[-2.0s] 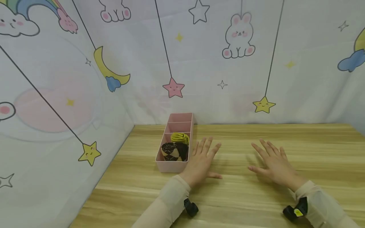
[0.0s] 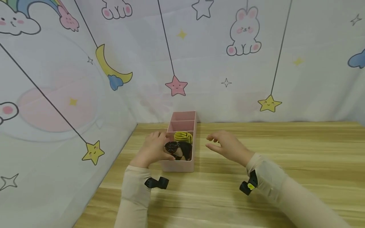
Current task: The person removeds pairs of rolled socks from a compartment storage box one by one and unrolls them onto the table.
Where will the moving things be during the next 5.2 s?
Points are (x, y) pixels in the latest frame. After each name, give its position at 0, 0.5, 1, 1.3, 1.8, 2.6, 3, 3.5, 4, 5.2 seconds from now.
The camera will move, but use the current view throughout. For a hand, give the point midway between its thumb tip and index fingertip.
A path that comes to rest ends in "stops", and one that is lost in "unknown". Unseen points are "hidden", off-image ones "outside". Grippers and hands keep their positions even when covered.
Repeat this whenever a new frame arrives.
brown argyle sock: (179, 151) (179, 151) (179, 151) (173, 149) (174, 149) (175, 148) (176, 145) (181, 141) (195, 139) (212, 162)
left hand: (169, 147) (165, 150) (166, 150) (168, 151) (168, 151) (167, 156) (166, 156) (169, 151) (178, 149) (208, 162)
right hand: (203, 142) (185, 144) (172, 145) (172, 148) (174, 149) (174, 146) (175, 141) (181, 134) (193, 131) (219, 156)

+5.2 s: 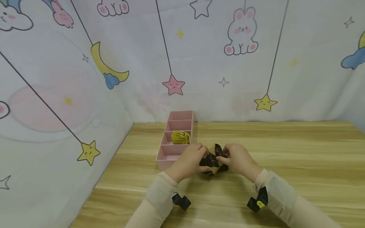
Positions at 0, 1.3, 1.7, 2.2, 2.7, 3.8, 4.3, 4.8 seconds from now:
brown argyle sock: (213, 161) (223, 162) (223, 163) (220, 165) (216, 168) (213, 170) (215, 165) (215, 164)
left hand: (205, 161) (213, 163) (212, 160) (210, 165) (206, 165) (205, 161) (205, 165) (207, 175)
right hand: (216, 155) (220, 153) (221, 156) (220, 161) (216, 165) (214, 162) (215, 152) (215, 150)

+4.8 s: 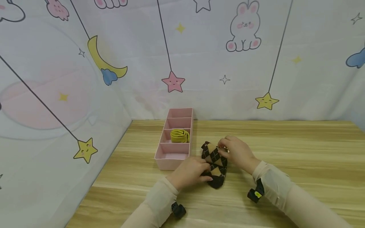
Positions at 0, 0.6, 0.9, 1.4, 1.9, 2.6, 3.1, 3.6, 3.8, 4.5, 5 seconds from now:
right hand: (215, 150) (215, 152) (215, 157) (214, 158) (216, 154) (217, 148) (217, 142) (216, 142) (214, 145) (215, 146) (215, 142)

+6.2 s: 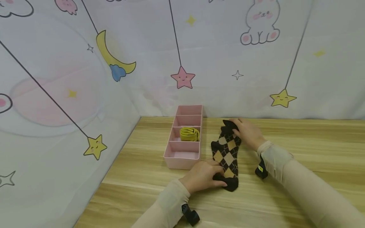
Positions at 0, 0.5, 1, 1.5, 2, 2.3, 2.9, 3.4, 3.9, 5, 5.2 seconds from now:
brown argyle sock: (226, 154) (226, 153) (227, 153) (227, 153) (227, 153) (227, 153) (228, 149) (230, 144) (242, 148) (252, 160) (252, 160)
left hand: (221, 180) (221, 180) (221, 179) (221, 180) (218, 180) (217, 179) (218, 176) (219, 171) (232, 176) (247, 193) (247, 193)
right hand: (227, 125) (231, 124) (231, 124) (233, 123) (232, 125) (234, 126) (235, 123) (237, 118) (248, 118) (255, 131) (253, 130)

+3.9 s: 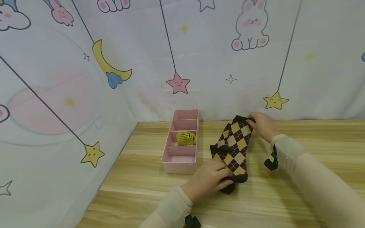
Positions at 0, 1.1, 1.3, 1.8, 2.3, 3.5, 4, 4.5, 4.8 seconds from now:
brown argyle sock: (237, 149) (247, 161) (247, 161) (247, 160) (248, 162) (258, 176) stops
left hand: (228, 178) (244, 194) (243, 194) (243, 194) (239, 186) (186, 153) (173, 154) (170, 153) (170, 154)
right hand: (242, 121) (250, 132) (249, 132) (248, 133) (248, 132) (216, 126) (196, 130) (183, 138) (184, 139)

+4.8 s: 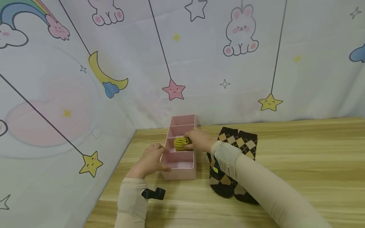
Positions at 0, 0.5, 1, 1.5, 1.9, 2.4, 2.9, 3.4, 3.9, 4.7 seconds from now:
rolled yellow socks: (182, 144) (182, 141) (183, 140) (185, 137) (194, 135) (209, 140) (231, 148) (249, 159) (263, 168) (273, 170)
left hand: (168, 159) (168, 159) (168, 161) (171, 158) (183, 153) (198, 157) (217, 163) (234, 170) (243, 175) (260, 178)
right hand: (181, 144) (181, 140) (181, 137) (184, 133) (192, 131) (208, 136) (230, 144) (247, 154) (261, 163) (272, 160)

